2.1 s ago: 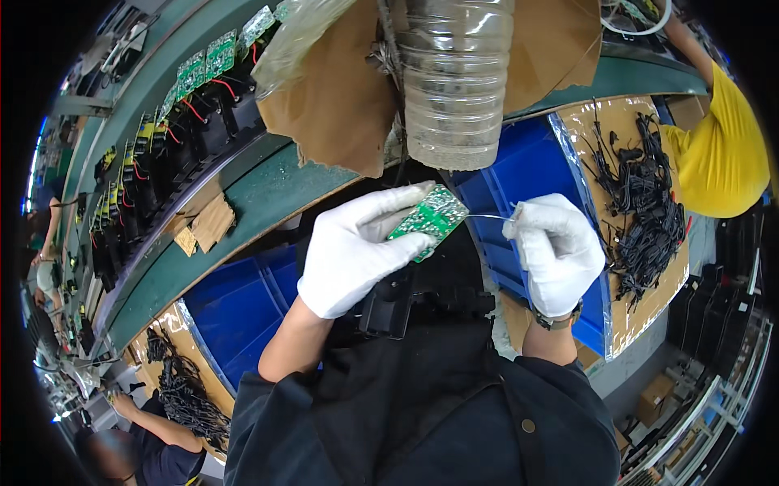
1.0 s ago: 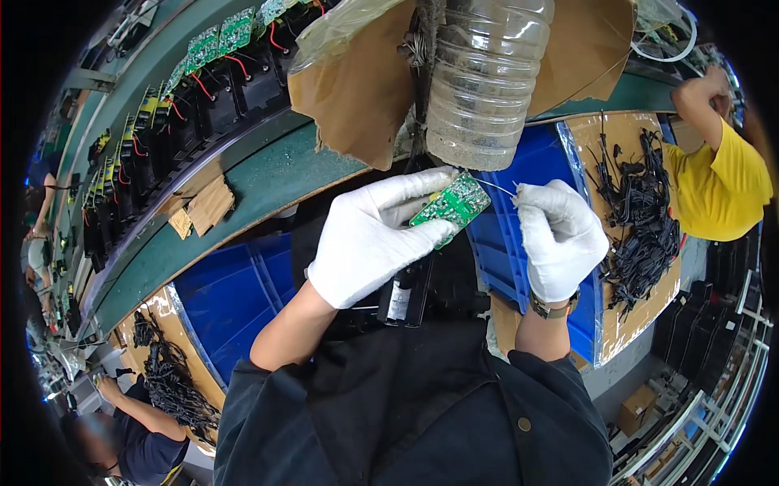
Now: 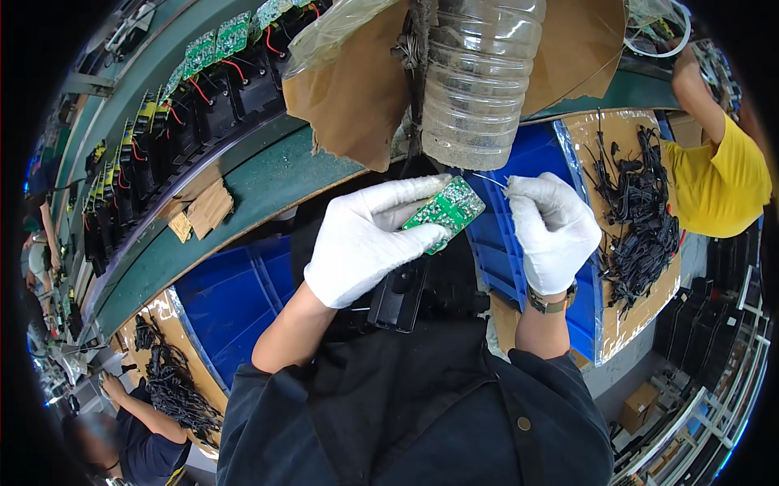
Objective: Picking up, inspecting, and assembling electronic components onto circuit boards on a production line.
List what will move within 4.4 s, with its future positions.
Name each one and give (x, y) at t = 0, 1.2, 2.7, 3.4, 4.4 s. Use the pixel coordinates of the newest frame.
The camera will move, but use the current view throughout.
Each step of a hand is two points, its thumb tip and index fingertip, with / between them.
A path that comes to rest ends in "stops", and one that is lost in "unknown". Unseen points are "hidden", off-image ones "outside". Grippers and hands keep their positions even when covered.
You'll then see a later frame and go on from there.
green circuit board with black plug housing: (446, 214) (442, 220) (142, 22) (144, 46) (144, 46)
green circuit board with black plug housing: (198, 53) (198, 53) (198, 53) (193, 58) (221, 206)
left hand: (439, 237)/(442, 184) (434, 247)/(432, 188) (159, 21)/(139, 15) (203, 98)/(204, 30) (247, 232)/(207, 178)
right hand: (510, 201)/(509, 188) (508, 198)/(505, 185) (552, 101)/(550, 99) (548, 99)/(547, 92) (608, 157)/(606, 154)

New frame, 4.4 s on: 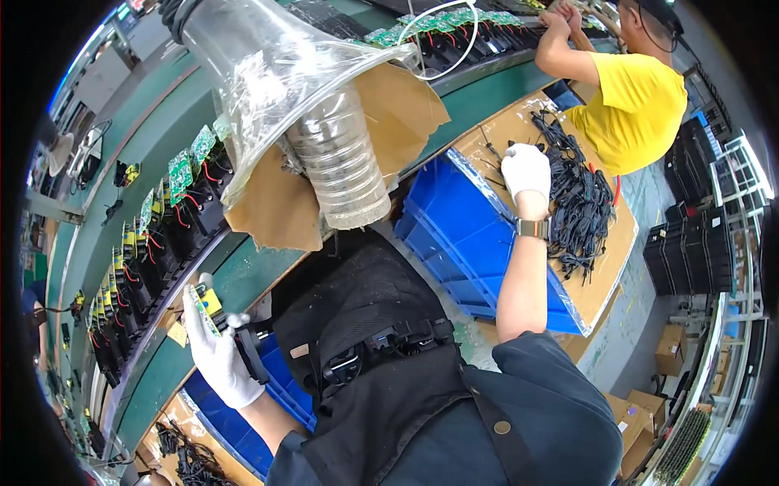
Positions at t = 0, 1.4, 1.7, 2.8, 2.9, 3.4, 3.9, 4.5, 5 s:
green circuit board with black plug housing: (207, 306) (322, 346) (312, 337) (319, 321) (319, 320) (322, 316) (325, 323) (355, 317) (346, 320)
bundled black cable: (506, 151) (395, 307) (390, 307) (388, 299) (388, 298) (390, 292) (390, 294) (391, 284) (387, 292)
left hand: (232, 323)/(190, 287) (324, 377)/(301, 298) (304, 372)/(314, 303) (319, 350)/(309, 293) (318, 350)/(308, 294) (324, 349)/(315, 296) (340, 361)/(313, 297) (356, 347)/(350, 287) (336, 346)/(345, 286)
right hand: (509, 155)/(509, 153) (383, 308)/(377, 297) (386, 310)/(372, 301) (387, 296)/(378, 286) (388, 296)/(379, 285) (392, 291)/(385, 282) (388, 295)/(381, 286) (393, 291)/(388, 281) (400, 299)/(391, 291)

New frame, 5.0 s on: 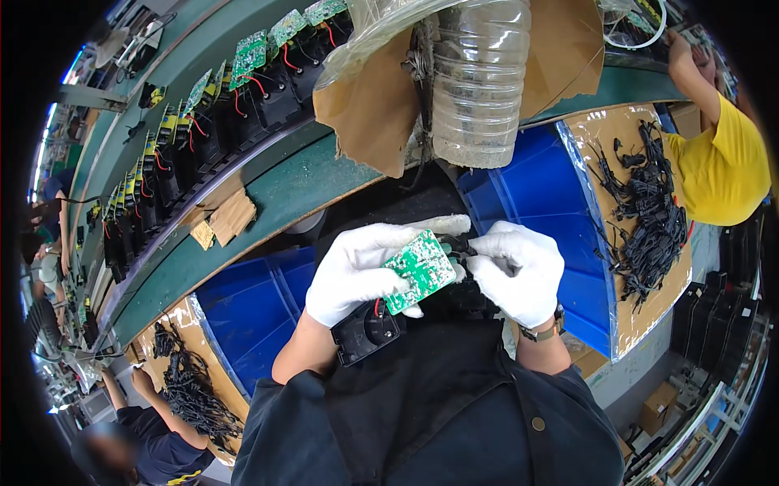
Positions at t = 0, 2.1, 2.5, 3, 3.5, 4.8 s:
green circuit board with black plug housing: (417, 271) (397, 264) (396, 263) (402, 264) (443, 246) (459, 205)
thin silver solder wire: hidden hidden hidden hidden (499, 198) (492, 181)
bundled black cable: (465, 250) (476, 266) (475, 268) (475, 262) hidden hidden
left hand: (395, 297)/(425, 230) (363, 269)/(396, 241) (362, 268)/(394, 239) (379, 281)/(403, 238) (426, 258)/(431, 215) (452, 221)/(447, 181)
right hand: (475, 262)/(471, 251) (479, 264)/(473, 253) (478, 266)/(472, 254) (474, 262)/(469, 249) (521, 234)/(511, 210) (508, 194)/(507, 182)

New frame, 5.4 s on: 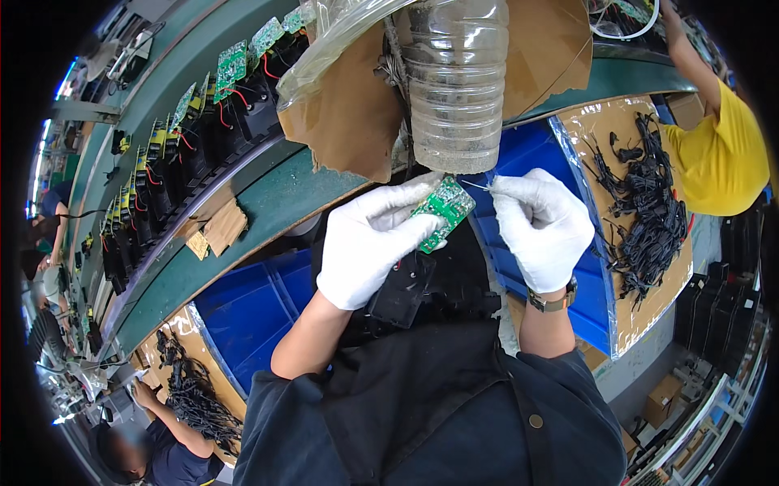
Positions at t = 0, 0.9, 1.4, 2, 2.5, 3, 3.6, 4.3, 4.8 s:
green circuit board with black plug housing: (443, 213) (441, 210) (418, 261) (104, 363) (126, 41) (149, 76) stops
green circuit board with black plug housing: hidden hidden hidden hidden hidden hidden hidden (249, 66) (208, 78)
thin silver solder wire: (477, 186) (470, 184) (497, 194) (492, 206) (500, 204) (502, 203) (476, 234) hidden hidden
bundled black cable: hidden hidden hidden (244, 213) (89, 167) (130, 121) stops
left hand: (433, 229)/(429, 196) (437, 236)/(431, 192) (408, 284)/(410, 228) (124, 360)/(78, 288) (139, 42)/(123, 33) (148, 84)/(145, 80) (216, 21)/(209, 17) (257, 95)/(246, 47) (227, 92)/(200, 39)
right hand: (502, 196)/(498, 186) (488, 195)/(483, 182) (510, 206)/(509, 196) (506, 218)/(503, 207) (512, 215)/(509, 206) (512, 214)/(509, 205) (496, 237)/(490, 228) (414, 286)/(404, 283) (417, 289)/(399, 284)

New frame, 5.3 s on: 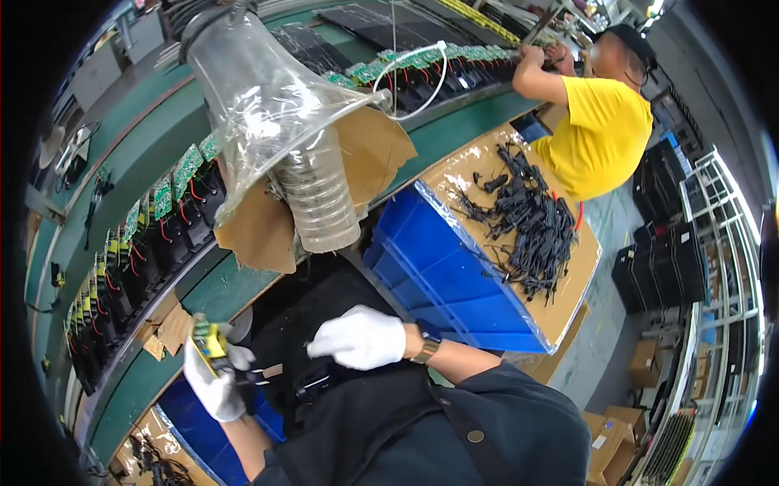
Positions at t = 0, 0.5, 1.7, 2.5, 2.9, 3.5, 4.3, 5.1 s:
green circuit board with black plug housing: (209, 345) (277, 348) (280, 325) (296, 347) (297, 350) (309, 347) (320, 347) (338, 286)
thin silver solder wire: hidden hidden hidden (347, 305) (337, 309) (341, 304) (343, 295) (368, 258)
bundled black cable: hidden (471, 213) (596, 174) (366, 331) (358, 331) (359, 324) (358, 322) hidden
left hand: (234, 372)/(193, 314) (294, 383)/(265, 313) (291, 364)/(262, 300) (287, 382)/(298, 318) (285, 383)/(301, 320) (311, 380)/(298, 316) (316, 383)/(309, 320) (341, 307)/(330, 271)
right hand: (341, 350)/(319, 349) (480, 218)/(479, 211) (577, 170)/(580, 161) (353, 337)/(340, 321) (346, 340)/(335, 327) (348, 337)/(341, 319) (350, 334)/(339, 310) (384, 272)/(376, 258)

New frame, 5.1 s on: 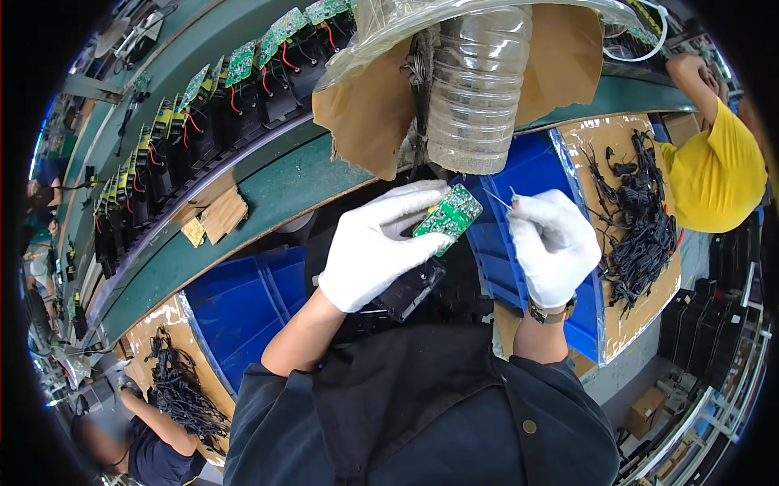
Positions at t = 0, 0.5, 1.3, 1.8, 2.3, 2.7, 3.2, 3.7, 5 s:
green circuit board with black plug housing: (448, 219) (454, 212) (452, 209) (455, 215) (457, 210) (455, 207) (457, 213) (414, 261) (201, 37)
thin silver solder wire: (499, 199) (484, 190) (479, 185) (501, 185) (488, 192) (482, 187) (495, 192) (507, 197) (522, 201)
left hand: (442, 246)/(443, 197) (446, 240)/(444, 191) (444, 235)/(443, 187) (447, 238)/(446, 195) (446, 237)/(445, 191) (445, 235)/(443, 190) (449, 240)/(445, 193) (403, 290)/(410, 217) (208, 36)/(194, 31)
right hand: (510, 223)/(510, 204) (498, 209)/(498, 195) (492, 200)/(488, 187) (511, 204)/(514, 191) (498, 208)/(495, 195) (493, 202)/(488, 190) (494, 201)/(492, 188) (515, 211)/(514, 201) (522, 211)/(522, 200)

